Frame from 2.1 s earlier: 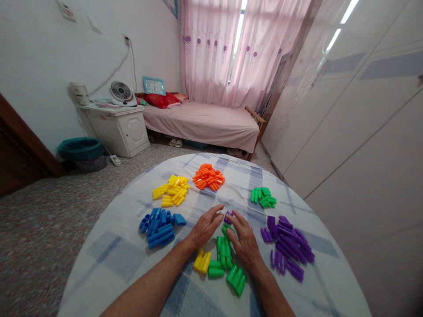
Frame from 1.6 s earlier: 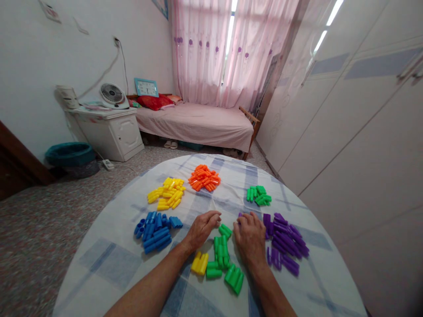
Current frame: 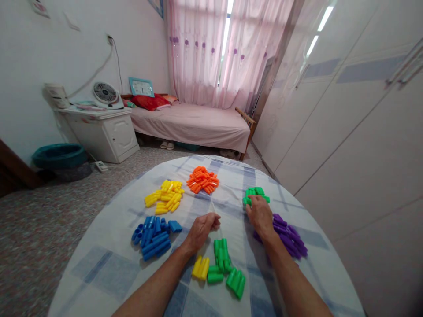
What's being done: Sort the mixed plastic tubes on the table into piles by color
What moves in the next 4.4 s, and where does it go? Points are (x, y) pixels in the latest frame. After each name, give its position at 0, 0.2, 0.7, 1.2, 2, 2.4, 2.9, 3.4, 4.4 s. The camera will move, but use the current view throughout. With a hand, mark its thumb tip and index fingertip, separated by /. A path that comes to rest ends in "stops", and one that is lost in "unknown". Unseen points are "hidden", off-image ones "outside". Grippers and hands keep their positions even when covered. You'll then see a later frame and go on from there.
green double-tube block: (221, 246) (221, 246) (219, 243) (225, 233) (234, 227) (240, 227) (256, 199) hidden hidden
green double-tube block: (223, 262) (223, 262) (222, 258) (217, 240) (225, 227) (221, 221) (221, 222) (226, 223) hidden
green triple-tube block: (236, 283) (236, 283) (236, 283) (236, 283) (236, 283) (236, 283) (236, 283) (236, 283) (241, 266)
left hand: (214, 214)/(222, 220) (214, 214)/(222, 220) (215, 214)/(222, 220) (224, 228)/(225, 223) (223, 230)/(225, 227) (220, 221)/(221, 220) stops
right hand: (249, 205)/(247, 198) (246, 213)/(244, 206) (226, 262)/(221, 233) (229, 240)/(225, 230) (236, 228)/(235, 230) (244, 225)/(242, 222) (255, 202)/(255, 196) (228, 227)/(223, 222) (240, 271)/(235, 248)

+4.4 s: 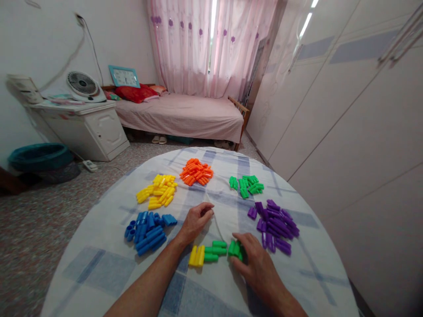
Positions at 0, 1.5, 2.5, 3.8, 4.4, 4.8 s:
stepped green tube block: (215, 251) (226, 209) hidden hidden hidden hidden
yellow triple-tube block: (197, 256) (197, 256) (210, 237) (201, 200) hidden hidden
pile of blue tubes: (148, 231) (148, 231) (148, 231) (148, 231) (148, 231) (165, 231)
left hand: (213, 211)/(215, 207) (214, 210)/(217, 209) (209, 207)/(213, 204) (203, 208)/(204, 193) (130, 210)/(128, 202) (159, 218)/(159, 208)
right hand: (236, 255)/(230, 235) (229, 212)/(230, 202) (211, 246)/(209, 234) (227, 226)/(222, 216) (223, 235)/(216, 224) (222, 244)/(216, 231)

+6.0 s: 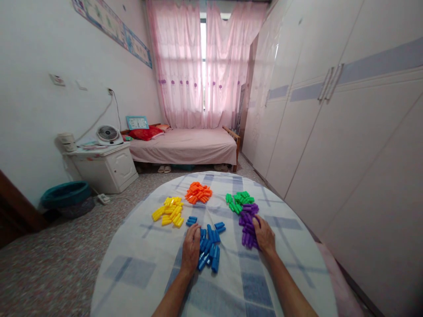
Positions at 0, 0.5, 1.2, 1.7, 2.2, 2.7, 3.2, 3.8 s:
pile of blue tubes: (210, 247) (207, 251) (206, 250) (206, 250) (206, 250) (212, 264) (212, 252) (214, 233)
pile of purple tubes: (249, 226) (216, 236) (219, 236) (219, 236) (219, 236) (227, 238) stops
pile of yellow tubes: (170, 211) (170, 211) (170, 211) (172, 212) (193, 216) (209, 218) (208, 223) (205, 212)
left hand: (198, 230)/(200, 225) (198, 230)/(202, 226) (180, 219)/(184, 214) (164, 204)/(165, 202) (191, 206)/(193, 205) (224, 241)/(228, 229) (222, 290)/(229, 254) (212, 217)/(213, 208)
right hand: (255, 220)/(254, 216) (225, 225)/(223, 218) (236, 230)/(234, 225) (235, 231)/(234, 227) (234, 231)/(232, 227) (235, 230)/(232, 225) (235, 229)/(231, 225) (237, 227)/(235, 222)

